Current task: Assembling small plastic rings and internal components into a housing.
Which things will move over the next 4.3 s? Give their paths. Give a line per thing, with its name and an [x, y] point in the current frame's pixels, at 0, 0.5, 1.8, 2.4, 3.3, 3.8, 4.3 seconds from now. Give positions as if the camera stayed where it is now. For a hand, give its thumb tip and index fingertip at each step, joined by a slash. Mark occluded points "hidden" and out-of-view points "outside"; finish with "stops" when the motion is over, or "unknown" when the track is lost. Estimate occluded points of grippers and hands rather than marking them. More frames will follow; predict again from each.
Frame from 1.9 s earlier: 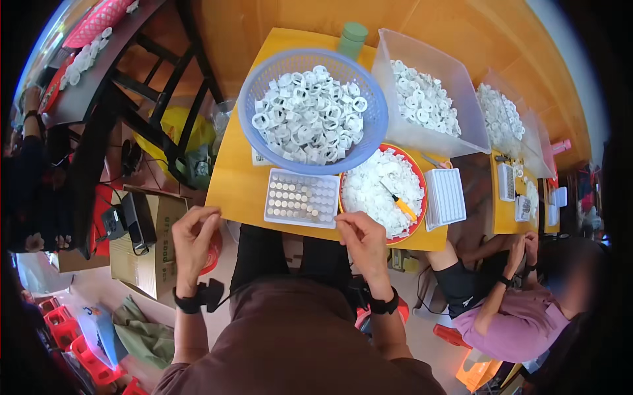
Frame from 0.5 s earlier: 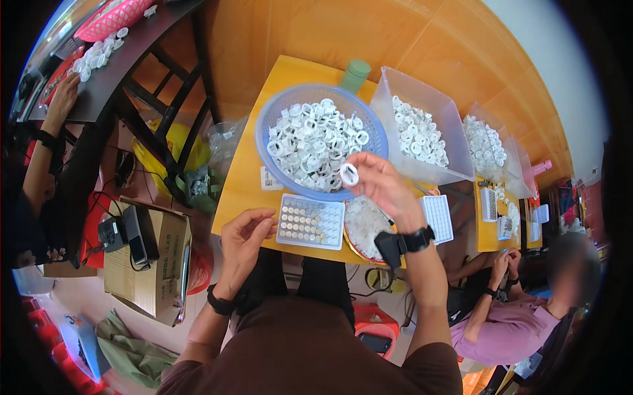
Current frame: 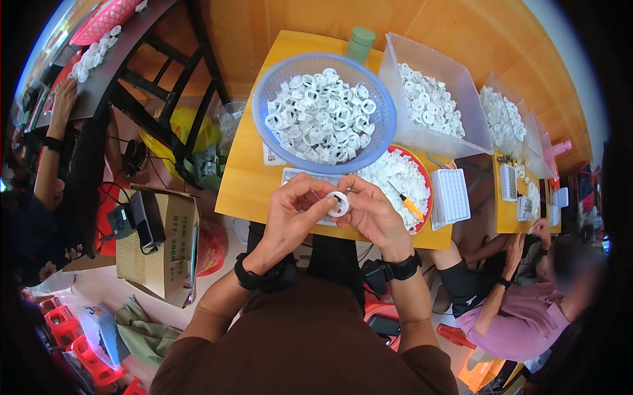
white round plastic housing: [337, 204] [345, 212] [301, 233] [315, 231] [319, 232] [324, 232] [325, 232]
silver button cell battery: hidden hidden [326, 218] [320, 233] hidden hidden hidden
left hand: [332, 202]/[337, 191] [335, 213]/[334, 204] [290, 228]/[303, 222] [306, 231]/[315, 219] [313, 232]/[320, 223] [315, 230]/[324, 221] [312, 227]/[327, 219]
right hand: [353, 193]/[341, 190] [355, 210]/[350, 201] [329, 220]/[335, 218] [326, 236]/[330, 231] [328, 237]/[328, 232] [333, 239]/[331, 233] [343, 231]/[346, 225]

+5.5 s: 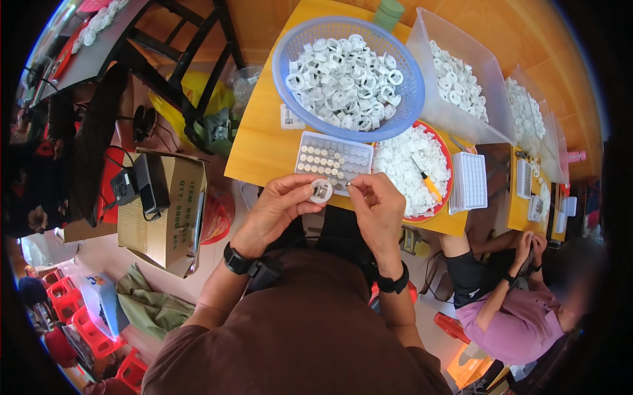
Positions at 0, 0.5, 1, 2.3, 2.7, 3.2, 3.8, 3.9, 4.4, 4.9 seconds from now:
white round plastic housing: [319, 191] [331, 194] [330, 197] [346, 203] [354, 203] [349, 188] [344, 187] [343, 189] [350, 190] [358, 192]
small white plastic cover: hidden hidden hidden hidden hidden hidden hidden hidden [411, 178] [392, 189]
silver button cell battery: [349, 184] [334, 197] hidden hidden hidden hidden hidden hidden hidden hidden
left hand: [308, 188]/[321, 178] [321, 193]/[331, 181] [319, 191]/[330, 184] [340, 199]/[350, 192] [347, 196]/[357, 193] [339, 181]/[350, 177] [333, 179]/[343, 174] [333, 180]/[343, 176] unknown
right hand: [353, 190]/[356, 185] [345, 200]/[347, 192] [342, 203]/[343, 195] [350, 202]/[354, 199] [355, 203]/[364, 195] [407, 190]/[410, 184] [409, 182]/[413, 171] [407, 180]/[410, 171] [416, 179]/[414, 170] [395, 191]/[396, 187]

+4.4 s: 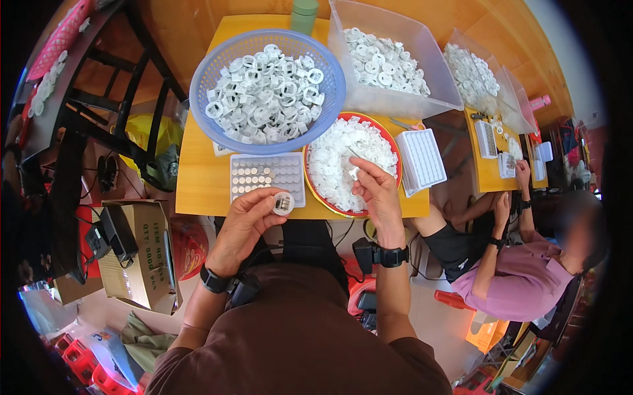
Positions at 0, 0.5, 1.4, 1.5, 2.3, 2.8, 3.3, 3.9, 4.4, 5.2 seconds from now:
white round plastic housing: [287, 202] [294, 202] [298, 212] [298, 213] [304, 208] [305, 210] [304, 205] [310, 217] [306, 204] [288, 195]
small white plastic cover: [353, 173] [328, 191] [299, 210] [300, 211] hidden hidden hidden hidden hidden hidden
right hand: [358, 173]/[354, 164] [331, 192]/[332, 188] [306, 212]/[307, 207] [307, 214]/[306, 209] [313, 210]/[316, 198] [310, 208]/[310, 205] [313, 203]/[313, 195] [313, 209]/[312, 204] [315, 204]/[314, 199] [300, 196]/[300, 189]

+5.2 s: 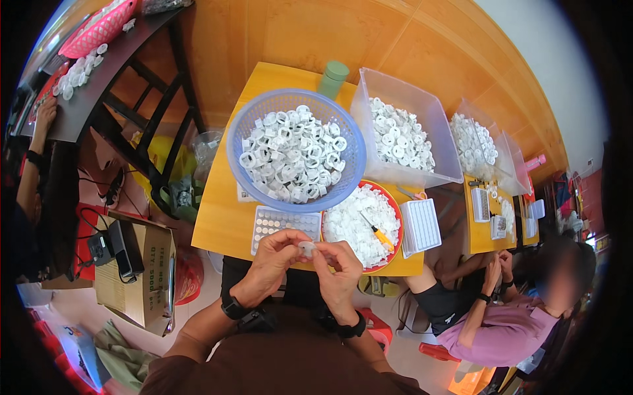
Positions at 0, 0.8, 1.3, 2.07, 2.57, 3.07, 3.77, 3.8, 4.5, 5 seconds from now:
white round plastic housing: hidden hidden hidden [293, 247] [286, 271] [274, 258] [280, 252] [280, 253] [283, 257] [273, 250]
left hand: [302, 249]/[308, 240] [278, 252]/[287, 245] [267, 254]/[276, 248] [273, 249]/[284, 232] [277, 266]/[290, 257] [264, 250]/[276, 247] [269, 246]/[281, 240] [270, 246]/[282, 240] [274, 251]/[284, 244] [263, 245]/[273, 239]
right hand: [316, 251]/[318, 245] [349, 141]/[346, 136] [340, 150]/[341, 142] [302, 240]/[295, 232] [293, 266]/[290, 259] [305, 221]/[303, 213] [293, 253]/[293, 250] [293, 254]/[293, 250] [293, 258]/[291, 252] [318, 240]/[318, 235]

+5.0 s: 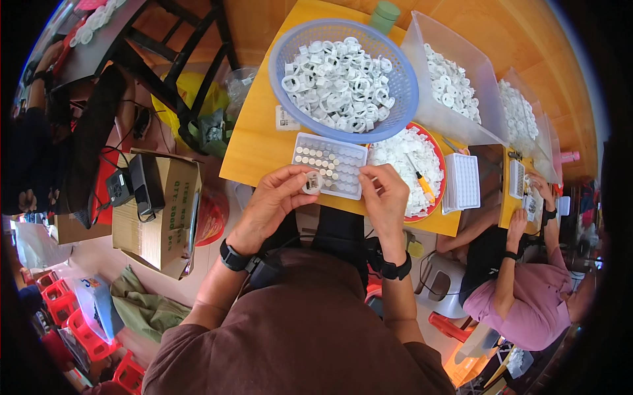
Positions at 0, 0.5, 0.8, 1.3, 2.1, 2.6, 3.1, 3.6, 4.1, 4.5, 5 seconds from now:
white round plastic housing: [313, 183] [310, 182] [314, 186] [321, 190] [326, 195] [336, 199] [340, 197] [350, 203] stops
silver button cell battery: hidden hidden [335, 178] [322, 189] hidden hidden hidden hidden hidden hidden hidden
left hand: [302, 176]/[313, 171] [297, 175]/[309, 170] [303, 178]/[315, 174] [311, 181]/[320, 176] [324, 183]/[331, 183] [336, 190]/[342, 189] [337, 185]/[345, 188] [352, 197]/[359, 197] [350, 199]/[357, 198] [348, 195]/[354, 196] [347, 194]/[356, 194]
right hand: [362, 178]/[363, 172] [339, 180]/[340, 175] [342, 182]/[342, 176] [331, 192]/[331, 186] [334, 196]/[335, 190] [343, 200]/[346, 194] [348, 200]/[352, 194] [356, 203]/[361, 199] stops

